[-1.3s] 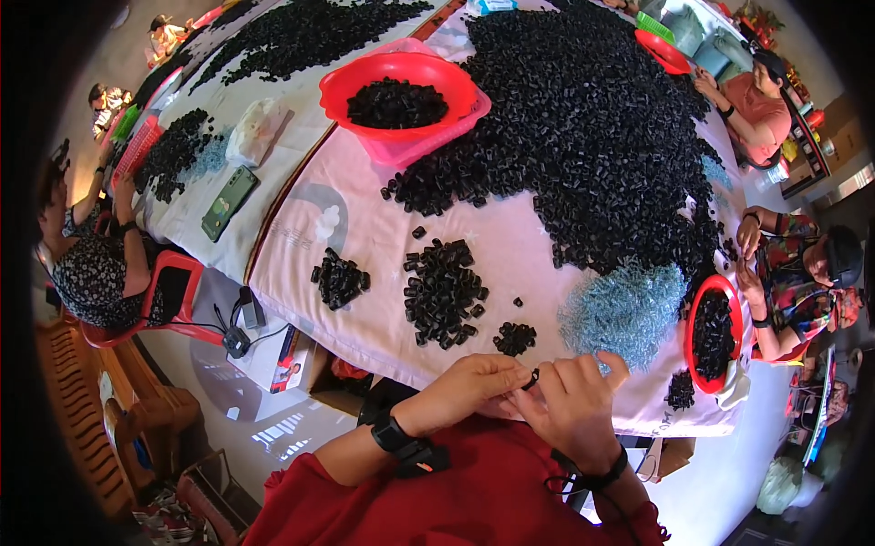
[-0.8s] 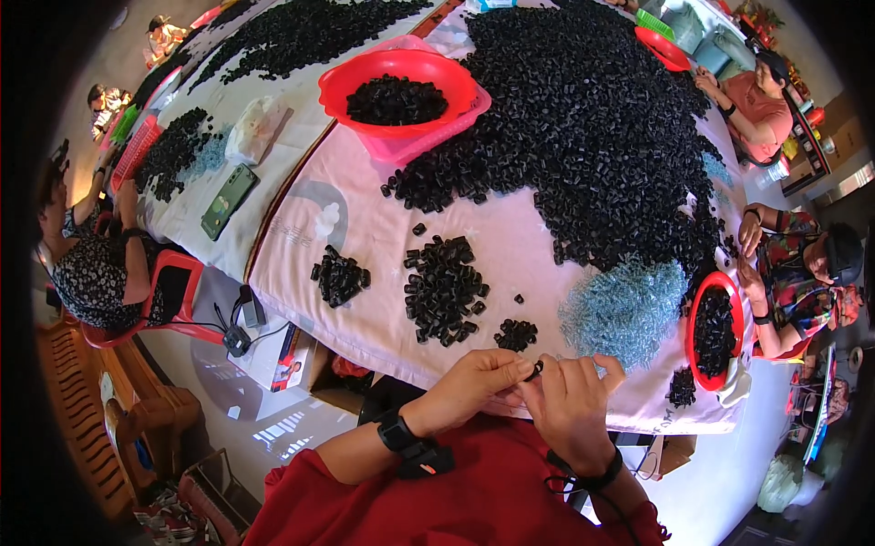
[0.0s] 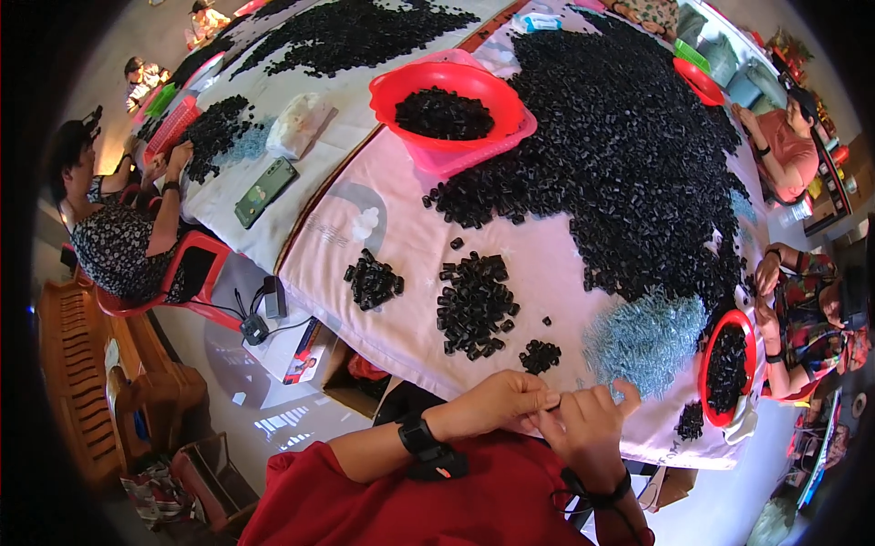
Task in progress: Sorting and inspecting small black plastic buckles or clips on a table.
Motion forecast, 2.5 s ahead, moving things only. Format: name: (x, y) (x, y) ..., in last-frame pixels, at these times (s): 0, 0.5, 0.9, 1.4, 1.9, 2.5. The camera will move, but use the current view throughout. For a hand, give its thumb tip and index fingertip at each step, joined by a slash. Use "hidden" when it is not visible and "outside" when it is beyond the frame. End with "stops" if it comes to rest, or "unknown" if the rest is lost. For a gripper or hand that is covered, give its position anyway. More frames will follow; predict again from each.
left hand: (553, 394)/(552, 413) (520, 347)/(531, 346) (514, 326)/(506, 321) (540, 369)/(529, 363) (558, 390)/(562, 394) (569, 394)/(566, 389)
right hand: (546, 412)/(562, 400) (568, 394)/(576, 378) (593, 390)/(595, 383) (581, 390)/(586, 385) (585, 388)/(588, 388) (574, 396)/(574, 395)

